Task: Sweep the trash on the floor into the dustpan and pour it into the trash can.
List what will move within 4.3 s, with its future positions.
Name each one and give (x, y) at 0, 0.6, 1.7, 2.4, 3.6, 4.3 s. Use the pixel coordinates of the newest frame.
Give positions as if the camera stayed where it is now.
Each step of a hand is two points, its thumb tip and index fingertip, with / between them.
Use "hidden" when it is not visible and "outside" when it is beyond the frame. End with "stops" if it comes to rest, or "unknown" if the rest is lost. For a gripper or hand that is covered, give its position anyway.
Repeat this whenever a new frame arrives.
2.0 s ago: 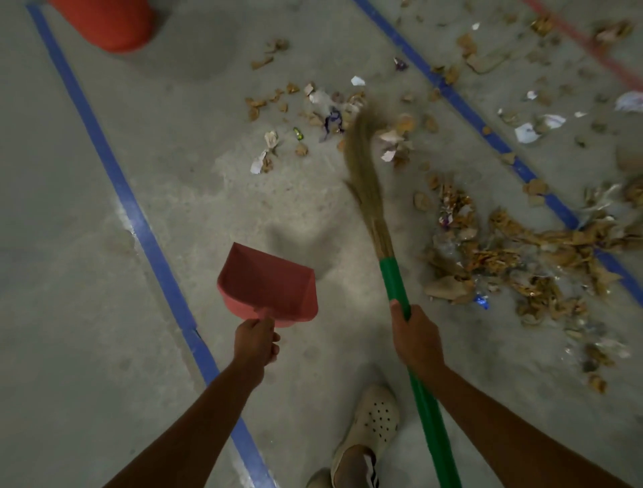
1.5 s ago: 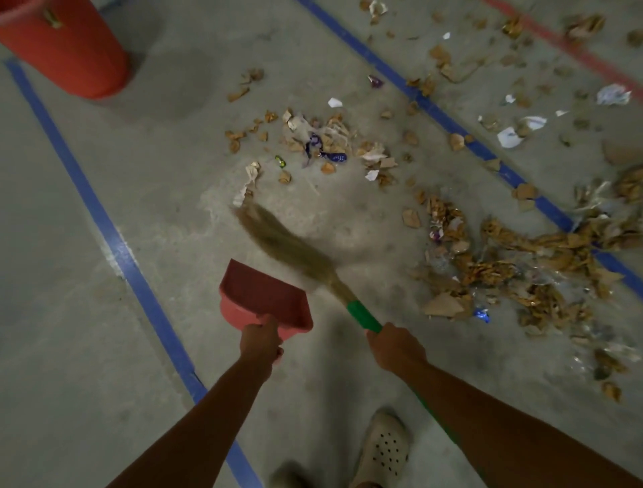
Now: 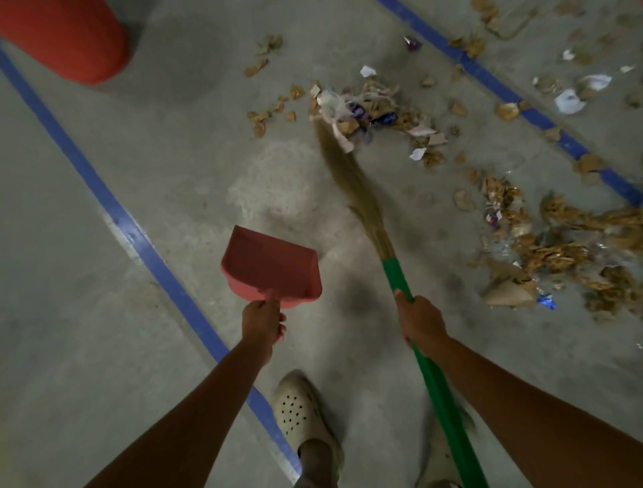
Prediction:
pink plastic dustpan: (271, 269) (261, 261) (168, 195) (206, 145) (163, 77) (201, 87)
grass broom with green handle: (395, 274) (328, 276) (240, 206) (326, 158) (218, 96) (315, 137)
pile of paper, cardboard and wrapper scraps: (364, 113) (377, 101) (377, 101) (390, 92) (325, 27) (387, 75)
left hand: (275, 294)/(281, 308) (269, 286)/(274, 298) (172, 218)/(179, 229) (200, 173)/(199, 179) (157, 104)/(151, 103) (193, 108)/(187, 113)
right hand: (398, 289)/(405, 314) (341, 288)/(358, 301) (250, 215)/(273, 229) (318, 167)/(314, 199) (218, 102)/(230, 125) (308, 143)/(295, 168)

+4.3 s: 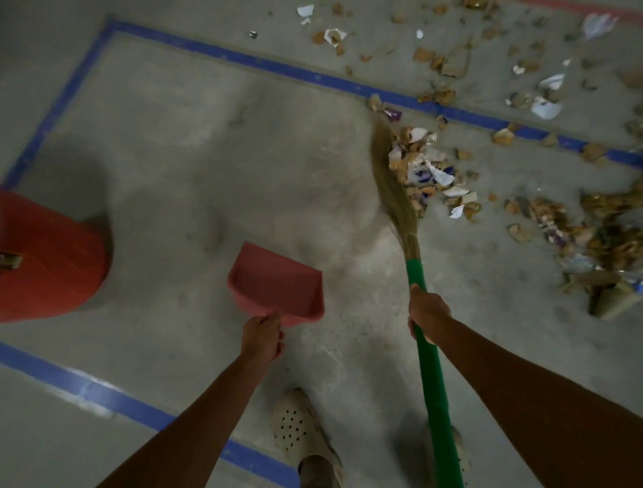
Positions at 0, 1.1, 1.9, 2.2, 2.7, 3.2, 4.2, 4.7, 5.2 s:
pink plastic dustpan: (276, 286) (388, 288) (385, 286) (334, 263) (211, 215) (264, 150) (252, 97) (232, 77) (205, 54)
grass broom with green handle: (416, 275) (489, 293) (505, 281) (414, 266) (298, 221) (339, 170) (299, 118) (342, 91) (241, 47)
pile of paper, cardboard and wrapper scraps: (427, 173) (487, 182) stops
left hand: (279, 311)/(281, 323) (390, 309)/(393, 323) (384, 305)/(385, 323) (336, 287)/(335, 303) (221, 239)/(216, 246) (262, 170)/(260, 177) (256, 112)/(253, 122) (230, 94)/(228, 105) (205, 73)/(200, 79)
right hand: (414, 285)/(412, 314) (507, 322)/(514, 340) (517, 304)/(519, 331) (425, 294)/(437, 317) (309, 237)/(330, 245) (341, 181)/(353, 197) (303, 125)/(318, 143) (333, 100)/(337, 124) (243, 57)/(257, 73)

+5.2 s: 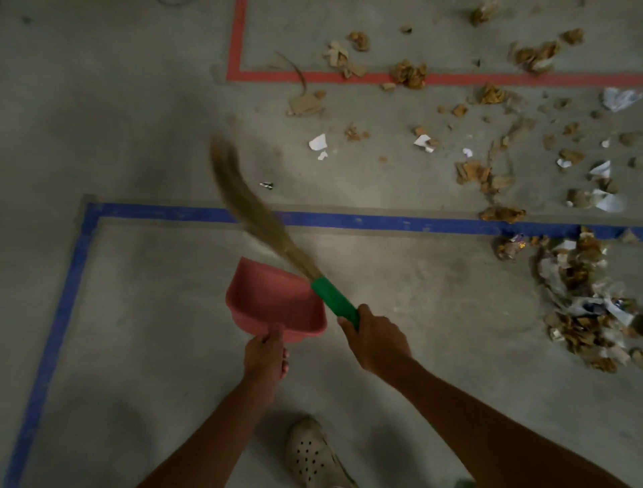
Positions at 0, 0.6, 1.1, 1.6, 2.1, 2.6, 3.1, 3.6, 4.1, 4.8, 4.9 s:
pink plastic dustpan: (275, 301) (262, 286) (255, 250) (231, 216) (255, 169) (231, 159) (226, 146) (244, 134) (249, 136) (233, 84) (227, 68)
grass broom with green handle: (329, 293) (387, 268) (356, 247) (308, 227) (384, 195) (259, 157) (296, 165) (355, 148) (289, 151) (332, 111) (302, 86)
left hand: (281, 325)/(283, 343) (265, 308)/(264, 325) (258, 273)/(253, 291) (232, 237)/(229, 252) (253, 193)/(249, 202) (235, 176)/(233, 186) (222, 163)/(218, 168) (237, 153)/(232, 157) (240, 162)/(237, 159) (225, 102)/(217, 109) (219, 86)/(210, 94)
right hand: (342, 316)/(359, 322) (380, 276)/(376, 299) (354, 276)/(356, 297) (309, 241)/(317, 261) (374, 215)/(368, 240) (265, 168)/(281, 185) (293, 172)/(293, 195) (345, 149)/(339, 182) (290, 158)/(288, 179) (321, 126)/(312, 150) (292, 101)/(288, 123)

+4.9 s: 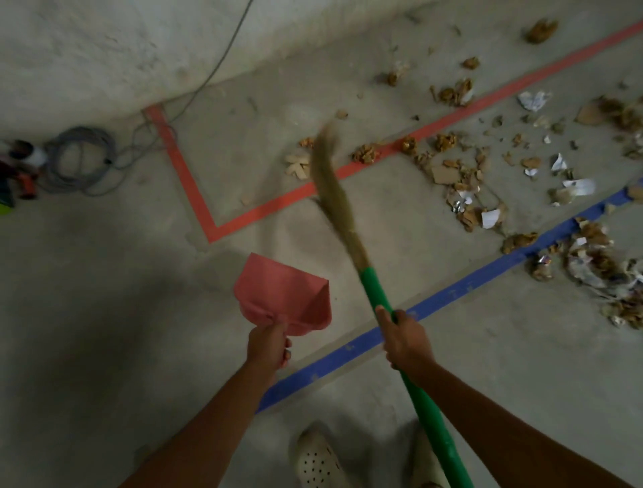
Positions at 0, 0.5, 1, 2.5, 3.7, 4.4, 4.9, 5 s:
pink plastic dustpan: (283, 296) (231, 282) (280, 238) (298, 191) (291, 170) (302, 120) (293, 110) (296, 105)
grass broom with green handle: (373, 284) (288, 276) (370, 235) (394, 225) (350, 187) (385, 137) (327, 127) (339, 130)
left hand: (285, 318)/(287, 334) (232, 307)/(232, 315) (278, 258)/(277, 268) (291, 203)/(288, 211) (283, 183)/(280, 189) (294, 132)/(289, 140) (287, 122)/(281, 127) (289, 117)/(285, 121)
right hand: (377, 307)/(382, 326) (292, 287)/(305, 297) (367, 242)/(365, 263) (389, 227)/(383, 252) (348, 191)/(354, 212) (378, 148)/(374, 169) (329, 132)/(335, 146) (339, 134)/(347, 147)

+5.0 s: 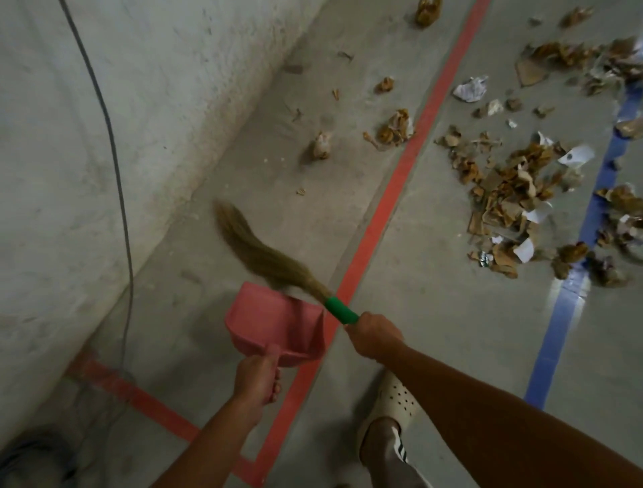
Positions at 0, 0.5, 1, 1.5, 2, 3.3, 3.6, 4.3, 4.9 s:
pink plastic dustpan: (275, 324) (318, 247) (346, 199) (319, 192) (340, 173) (473, 242) (484, 240) (488, 298) (546, 271)
grass broom with green handle: (341, 310) (423, 238) (428, 197) (378, 207) (453, 197) outside (631, 307) (606, 386) outside
pile of paper, cardboard and wrapper scraps: (625, 226) (625, 226) (625, 226) (625, 226) (625, 226) outside outside outside outside
left hand: (277, 346)/(279, 365) (312, 269)/(316, 282) (340, 221)/(343, 234) (305, 201)/(313, 219) (329, 185)/(332, 199) (455, 254)/(455, 270) (466, 251)/(464, 266) (467, 302)/(469, 314) (519, 279)/(521, 292)
right hand: (350, 323)/(363, 323) (420, 246)/(422, 272) (429, 218)/(432, 239) (382, 214)/(395, 233) (445, 206)/(438, 230) outside/(631, 349) (634, 330)/(630, 359) (614, 400)/(610, 425) outside

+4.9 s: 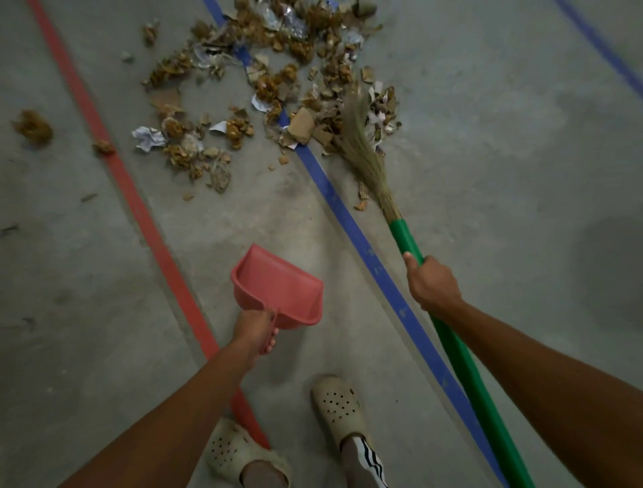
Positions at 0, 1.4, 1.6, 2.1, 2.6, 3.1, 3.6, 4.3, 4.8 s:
pink plastic dustpan: (277, 288) (103, 317) (66, 334) (88, 274) (115, 205) (67, 210) (24, 239) (61, 177) (36, 155)
grass broom with green handle: (406, 240) (181, 274) (140, 301) (201, 234) (218, 166) (137, 191) (91, 217) (186, 133) (121, 125)
pile of paper, cardboard and wrapper scraps: (321, 96) (207, 82) (207, 82) (231, 77) (276, 59) (283, 69) (283, 69) (274, 65) (267, 61)
left hand: (272, 311)/(277, 325) (106, 337)/(108, 354) (71, 353)/(73, 369) (88, 295)/(92, 308) (113, 224)/(114, 237) (68, 230)/(78, 242) (29, 257)/(32, 265) (61, 194)/(64, 209) (37, 173)/(36, 183)
right hand: (404, 251)/(416, 275) (189, 292)/(217, 300) (146, 313)/(181, 312) (203, 243)/(221, 260) (217, 177)/(232, 200) (142, 204)/(166, 216) (91, 222)/(122, 227) (181, 143)/(187, 169) (115, 139)/(129, 166)

